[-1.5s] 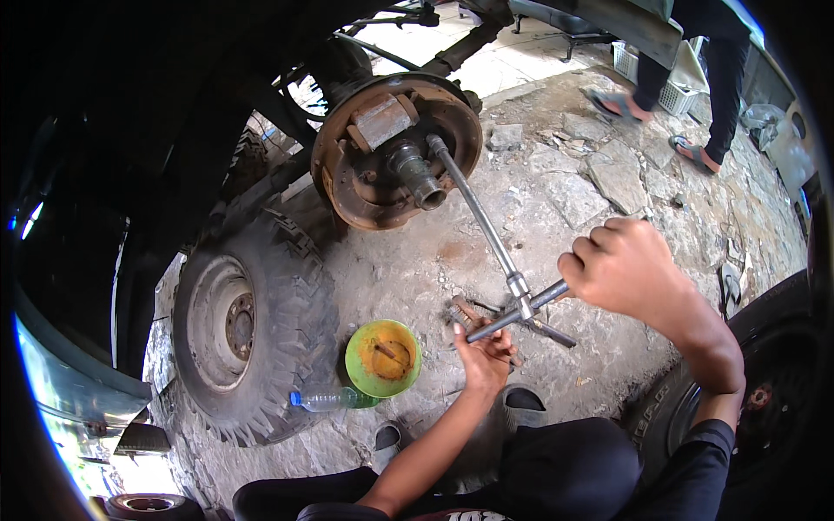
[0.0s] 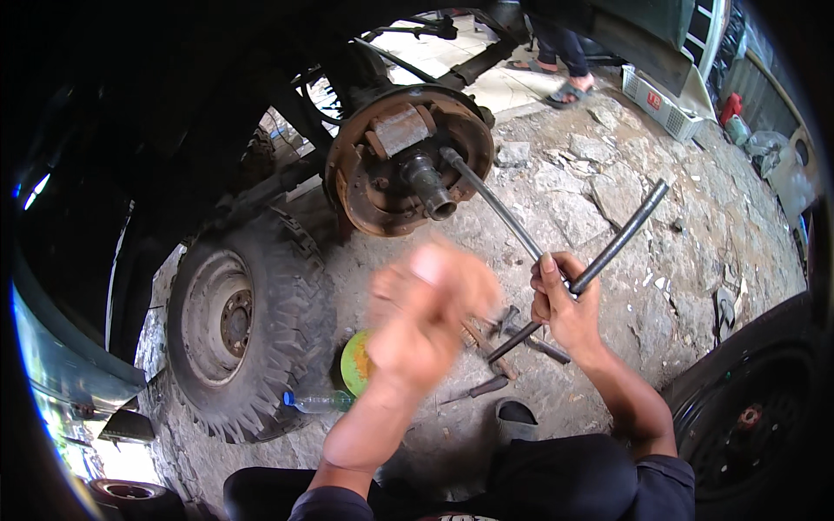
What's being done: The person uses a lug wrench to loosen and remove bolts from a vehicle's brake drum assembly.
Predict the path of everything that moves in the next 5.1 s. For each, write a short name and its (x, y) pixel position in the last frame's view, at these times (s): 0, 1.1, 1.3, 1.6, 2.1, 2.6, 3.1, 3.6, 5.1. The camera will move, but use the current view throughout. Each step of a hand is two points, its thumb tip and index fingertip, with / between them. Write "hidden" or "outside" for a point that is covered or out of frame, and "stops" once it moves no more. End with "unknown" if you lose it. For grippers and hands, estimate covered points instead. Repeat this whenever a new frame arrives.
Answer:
long steel socket wrench shaft: (506, 215) (495, 231) (501, 252) (502, 235) (500, 235) (505, 227) (492, 227) (494, 263) (496, 237)
steel sliding handle bar: (580, 283) (520, 338) (548, 354) (571, 307) (553, 311) (583, 287) (528, 310) (560, 345) (533, 323)
left hand: (451, 249)/(509, 270) (364, 246)/(411, 263) (484, 235)/(503, 237) (492, 210)/(500, 206) (509, 233)/(513, 239) (677, 258)/(625, 200) (479, 321)/(466, 352) (588, 335)/(603, 312) (496, 224)/(483, 252)
right hand: (544, 262)/(535, 273) (525, 310)/(524, 270) (525, 324)/(537, 283) (538, 293)/(528, 270) (542, 285)/(519, 264) (536, 282)/(540, 249) (526, 304)/(516, 245) (516, 353)/(522, 302) (528, 287)/(515, 276)

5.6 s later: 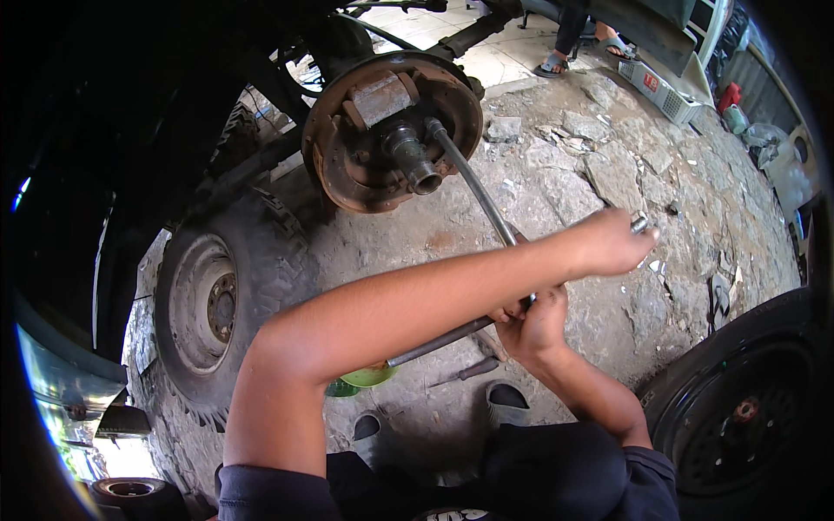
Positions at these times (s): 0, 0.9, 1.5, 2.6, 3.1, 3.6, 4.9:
long steel socket wrench shaft: (486, 203) (496, 217) (505, 216) (502, 206) (494, 204) (501, 217) (501, 208)
steel sliding handle bar: (524, 301) (516, 346) (576, 302) (536, 301) (508, 312) (486, 310) (575, 279)
left hand: (659, 231)/(619, 259) (441, 218)/(482, 208) (480, 342)/(472, 370) (494, 332)/(466, 332) (544, 275)/(550, 293) (454, 193)/(491, 199) (475, 153)/(496, 171)
right hand: (523, 261)/(505, 235) (521, 305)/(530, 257) (543, 281)/(527, 251) (620, 224)/(602, 242) (479, 286)/(511, 307) (445, 300)/(496, 306) (617, 224)/(619, 237)

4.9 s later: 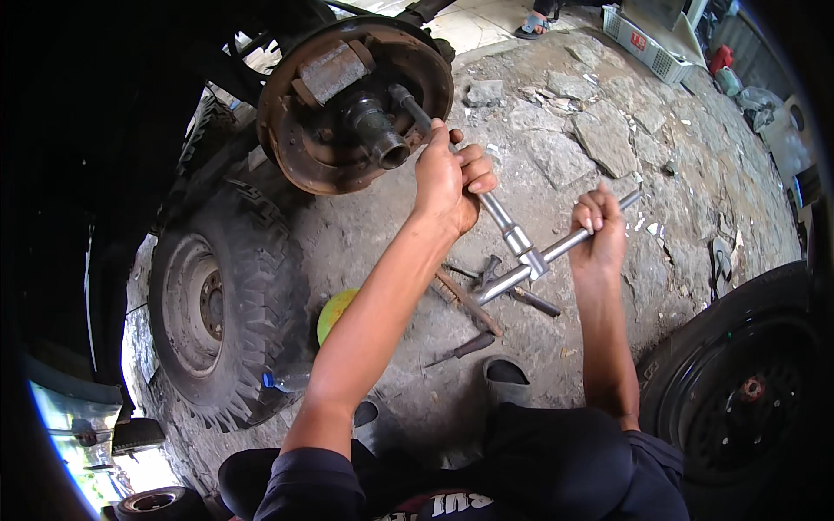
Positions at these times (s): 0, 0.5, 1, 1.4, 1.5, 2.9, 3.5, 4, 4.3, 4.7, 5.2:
long steel socket wrench shaft: (472, 176) (453, 177) (451, 182) (457, 176) (462, 176) (442, 211) (432, 224) (443, 212) stops
steel sliding handle bar: (560, 247) (621, 180) (276, 446) outside (304, 504) (523, 269) (532, 273) (544, 229) stops
dark metal hammer: (524, 296) (524, 296) (524, 296) (524, 296) (524, 296) (524, 296) (524, 296) (524, 296) (523, 293) (547, 320) (554, 304)
left hand: (436, 120)/(462, 136) (419, 123)/(452, 143) (419, 129)/(453, 151) (437, 132)/(466, 153) (442, 133)/(471, 152) (433, 166)/(446, 172) (419, 187)/(449, 208) (416, 180)/(448, 203) (414, 180)/(446, 203) unknown
right hand: (604, 185)/(606, 199) (523, 169)/(567, 177) (391, 326)/(370, 320) (433, 345)/(424, 327) (451, 335)/(445, 319) (546, 229)/(546, 225) (562, 235)/(563, 233) (564, 220)/(564, 218) (513, 281)/(521, 264) (542, 325)/(549, 313) (534, 310)/(554, 304)

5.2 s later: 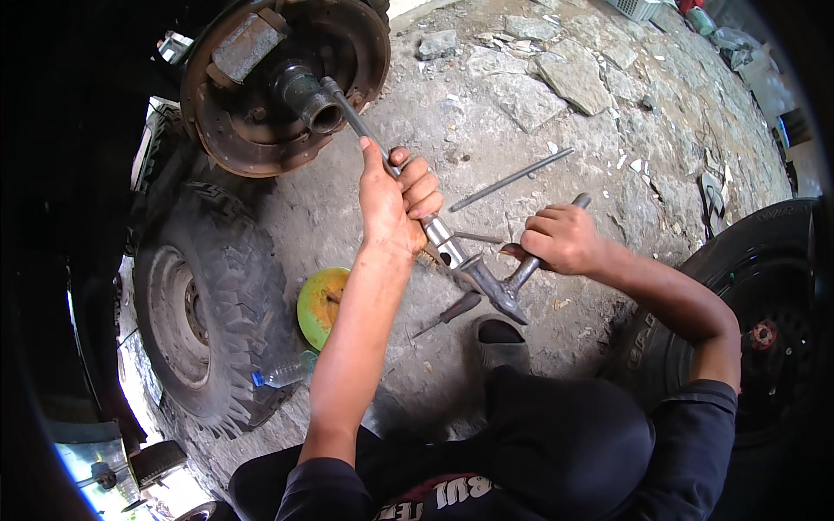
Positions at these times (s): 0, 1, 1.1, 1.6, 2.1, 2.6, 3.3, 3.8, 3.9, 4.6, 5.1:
steel sliding handle bar: (512, 178) (512, 178) (512, 178) (512, 178) (512, 178) (517, 180) (522, 221) (497, 223) stops
dark metal hammer: (530, 263) (527, 272) (541, 305) (535, 272) (526, 208) stops
right hand: (516, 267)/(537, 258) (513, 271)/(535, 258) (512, 283)/(535, 268) (513, 255)/(534, 244) (493, 217)/(494, 191) (503, 197)/(504, 185) (513, 229)/(520, 236) (483, 210)/(499, 231) (489, 208)/(497, 229) (492, 210)/(499, 231) (488, 212)/(500, 236)

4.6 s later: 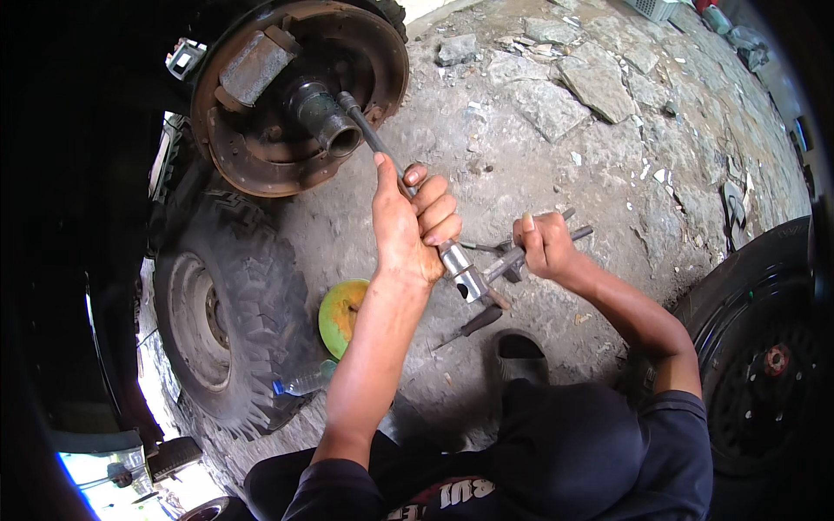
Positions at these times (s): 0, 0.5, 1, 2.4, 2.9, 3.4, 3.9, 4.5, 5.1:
long steel socket wrench shaft: (409, 194) (412, 197) (412, 193) (420, 185) (409, 198) (387, 205) (404, 201) (399, 198) (417, 182)
steel sliding handle bar: (521, 251) (523, 259) (487, 272) (509, 268) (604, 310) (317, 405) (339, 383) (461, 336) (506, 301)
left hand: (379, 155)/(415, 179) (381, 157)/(418, 181) (385, 161)/(423, 186) (471, 298)/(451, 287) (490, 269)/(485, 254) (447, 272)/(444, 229) (438, 292)/(450, 265) (453, 301)/(447, 310) (409, 238)/(425, 214)
right hand: (514, 226)/(521, 247) (510, 231)/(522, 254) (552, 195)/(546, 188) (627, 153)/(623, 188) (352, 282)/(405, 296) (298, 401)/(273, 313) (468, 252)/(487, 285) (444, 241)/(469, 227) (456, 253)/(447, 200)

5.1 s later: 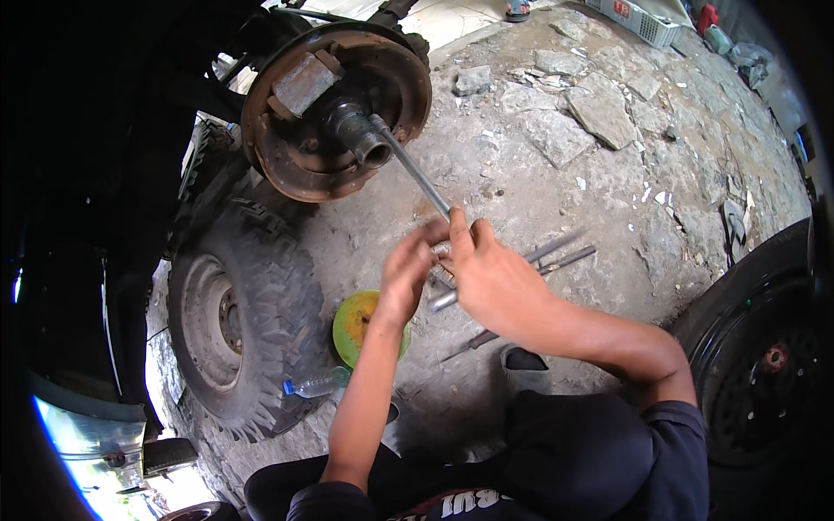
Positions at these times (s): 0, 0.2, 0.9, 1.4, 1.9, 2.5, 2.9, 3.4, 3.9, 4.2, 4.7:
long steel socket wrench shaft: (435, 197) (445, 205) (448, 174) (449, 167) (433, 169) (449, 183) (443, 177) (452, 170) (444, 182) (454, 180) (436, 182)
steel sliding handle bar: (508, 267) (535, 269) (499, 287) (516, 263) (505, 273) (524, 292) (491, 288) (513, 268) (515, 291) (516, 289) (468, 300)
left hand: (426, 246)/(441, 228) (404, 188)/(429, 177) (422, 153)/(430, 147) (421, 154)/(438, 156) (393, 257)/(479, 232) (437, 173)/(445, 159) (425, 153)/(431, 147) (460, 300)/(465, 319) (452, 190)/(478, 186) (435, 163)/(446, 150) (439, 193)/(451, 207)
right hand: (468, 260)/(461, 213) (494, 275)/(480, 221) (499, 221)/(470, 203) (482, 217)/(463, 202) (485, 262)/(468, 200) (496, 253)/(487, 220) (486, 233)/(465, 208) (486, 217)/(467, 191) (495, 279)/(486, 197) (500, 242)/(488, 211) (481, 230)/(459, 201)

